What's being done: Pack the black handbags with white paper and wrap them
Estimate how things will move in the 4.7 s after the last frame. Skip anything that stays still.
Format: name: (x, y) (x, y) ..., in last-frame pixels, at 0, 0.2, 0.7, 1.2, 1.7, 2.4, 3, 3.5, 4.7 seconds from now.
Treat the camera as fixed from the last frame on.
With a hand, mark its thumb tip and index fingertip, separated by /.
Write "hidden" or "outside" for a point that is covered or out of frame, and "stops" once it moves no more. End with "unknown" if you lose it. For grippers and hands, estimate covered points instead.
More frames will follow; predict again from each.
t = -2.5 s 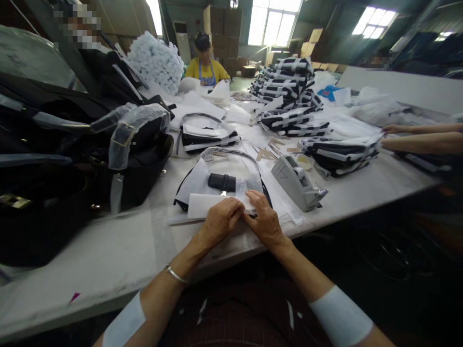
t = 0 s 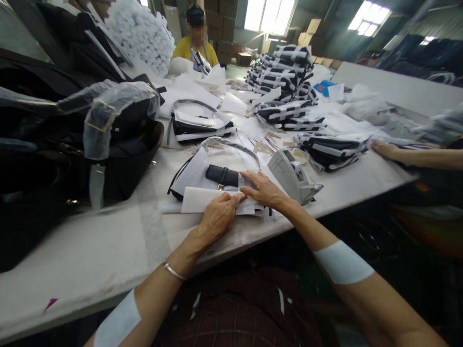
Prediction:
thin white paper strip: (245, 187) (245, 188) (247, 193) (246, 197) (246, 199) (247, 213) (242, 193) (244, 186) (251, 192)
left hand: (232, 207)/(245, 196) (234, 210)/(243, 201) (245, 209)/(245, 206) (243, 212)/(245, 206) (242, 211)/(245, 203) (242, 210)/(244, 208) (242, 199)/(239, 205) (240, 199)/(241, 199) (244, 213)/(249, 206)
right hand: (241, 189)/(237, 175) (245, 206)/(240, 194) (255, 214)/(251, 199) (246, 240)/(243, 240) (250, 243)/(243, 245) (254, 239)/(251, 244) (247, 187)/(248, 190) (246, 190)/(248, 195) (305, 174)/(307, 179)

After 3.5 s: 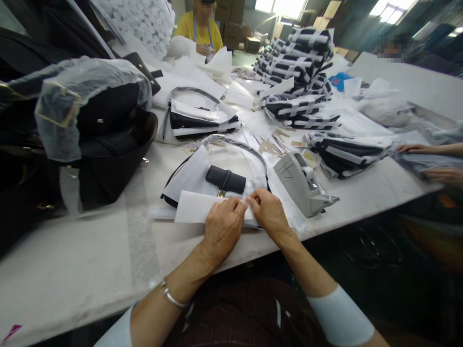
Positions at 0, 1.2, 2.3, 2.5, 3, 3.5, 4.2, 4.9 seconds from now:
piece of clear tape: hidden hidden (307, 212) (252, 203) (245, 191) (247, 195) hidden hidden
left hand: (242, 210)/(244, 211) (246, 227)/(253, 220) (248, 229)/(251, 220) (248, 229)/(252, 221) (247, 225)/(251, 217) (247, 224)/(252, 217) (215, 213)/(221, 206) (213, 173)/(225, 173)
right hand: (250, 198)/(252, 204) (319, 184)/(321, 189) (309, 216)/(311, 218) (261, 211)/(258, 206) (244, 198)/(244, 186) (248, 192)/(246, 195) (226, 225)/(224, 201) (226, 214)/(225, 195)

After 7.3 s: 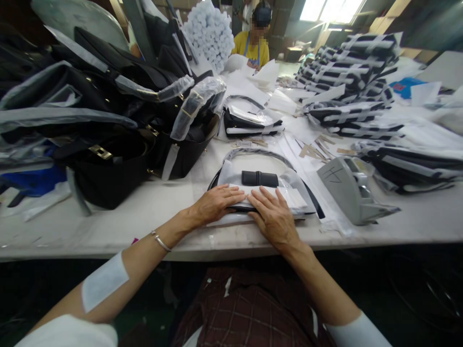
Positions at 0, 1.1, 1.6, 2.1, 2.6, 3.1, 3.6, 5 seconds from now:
black handbag with wrapped handle: (259, 188) (259, 188) (259, 188) (260, 189) (260, 183) (260, 181) (255, 171) (243, 162)
folded white paper sheet: (259, 198) (259, 198) (261, 198) (262, 198) (261, 189) (263, 186) (257, 166) (241, 157)
thin white paper strip: (293, 198) (293, 198) (293, 198) (295, 200) (295, 194) (298, 192) (287, 167) (264, 149)
left hand: (235, 208)/(246, 198) (237, 181)/(233, 177) (239, 204)/(247, 193) (227, 209)/(240, 200) (225, 200)/(241, 190) (229, 195)/(242, 187) (217, 187)/(222, 173) (210, 186)/(208, 172)
right hand: (251, 211)/(248, 196) (250, 214)/(246, 196) (249, 211)/(247, 196) (249, 209)/(246, 196) (241, 204)/(240, 186) (243, 194)/(241, 190) (332, 204)/(327, 200) (274, 199)/(275, 190)

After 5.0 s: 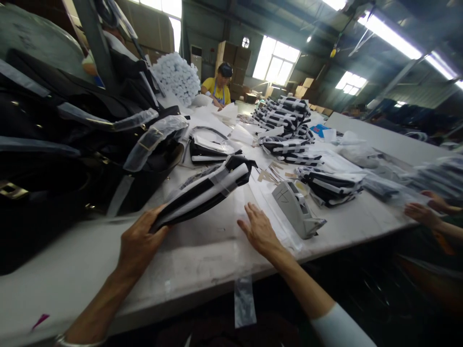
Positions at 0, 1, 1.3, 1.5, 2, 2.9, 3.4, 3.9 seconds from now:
black handbag with wrapped handle: (205, 191) (220, 212) stops
folded white paper sheet: (203, 187) (224, 219) stops
thin white paper strip: (223, 179) hidden hidden hidden hidden (258, 222) stops
thin white paper strip: (244, 260) (209, 260) (212, 256) (213, 255) (207, 250) (206, 241) (210, 254) (205, 251)
left hand: (168, 220)/(167, 205) (197, 241)/(209, 228) (197, 239)/(209, 227) (198, 237)/(209, 226) stops
right hand: (236, 225)/(238, 216) (221, 191)/(223, 195) (210, 188)/(217, 190) (209, 190)/(214, 188) (203, 187)/(208, 178) (210, 224)/(203, 209) (220, 282)/(208, 267) (212, 284)/(194, 285)

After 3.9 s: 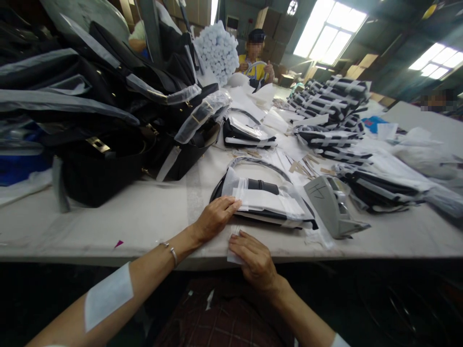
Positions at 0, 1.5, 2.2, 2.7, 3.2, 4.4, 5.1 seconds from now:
thin white paper strip: (237, 224) (237, 200) (237, 195) (241, 201) (242, 197) (246, 196) (247, 195)
left hand: (233, 210)/(242, 204) (238, 220)/(241, 202) (245, 219)/(239, 211) (236, 201)/(238, 207) (248, 207)/(249, 202) (250, 215)/(252, 205) (251, 215)/(253, 205)
right hand: (243, 253)/(228, 249) (242, 191)/(241, 195) (241, 188)/(239, 192) (238, 192)/(242, 194) (240, 191)/(244, 195) (351, 208)/(354, 216) (372, 211)/(376, 215)

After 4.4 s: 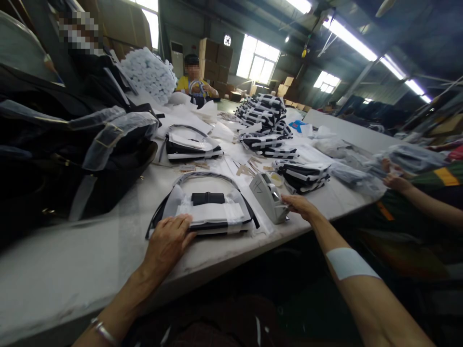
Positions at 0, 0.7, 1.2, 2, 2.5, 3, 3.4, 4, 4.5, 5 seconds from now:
thin white paper strip: (184, 211) (185, 210) (184, 210) (184, 210) (178, 211) (179, 208) (179, 208) (183, 208) (180, 239) (180, 239)
piece of clear tape: hidden (292, 198) (290, 216) (185, 207) (183, 204) (188, 197) (184, 194) (188, 200) hidden hidden
left hand: (191, 229)/(194, 218) (192, 229)/(194, 218) (193, 229)/(194, 217) (196, 232)/(191, 217) (190, 229)/(190, 216) (189, 227)/(190, 216) (190, 226)/(190, 216) (194, 229)/(191, 216) (177, 217)/(179, 213) (182, 170)/(179, 168)
right hand: (280, 196)/(284, 202) (289, 195)/(293, 198) (290, 213)/(293, 216) (187, 211)/(193, 210) (184, 211)/(187, 201) (187, 198)/(191, 190) (180, 193)/(187, 192) (182, 201)/(186, 197) (179, 222)/(181, 205) (178, 217)/(180, 207)

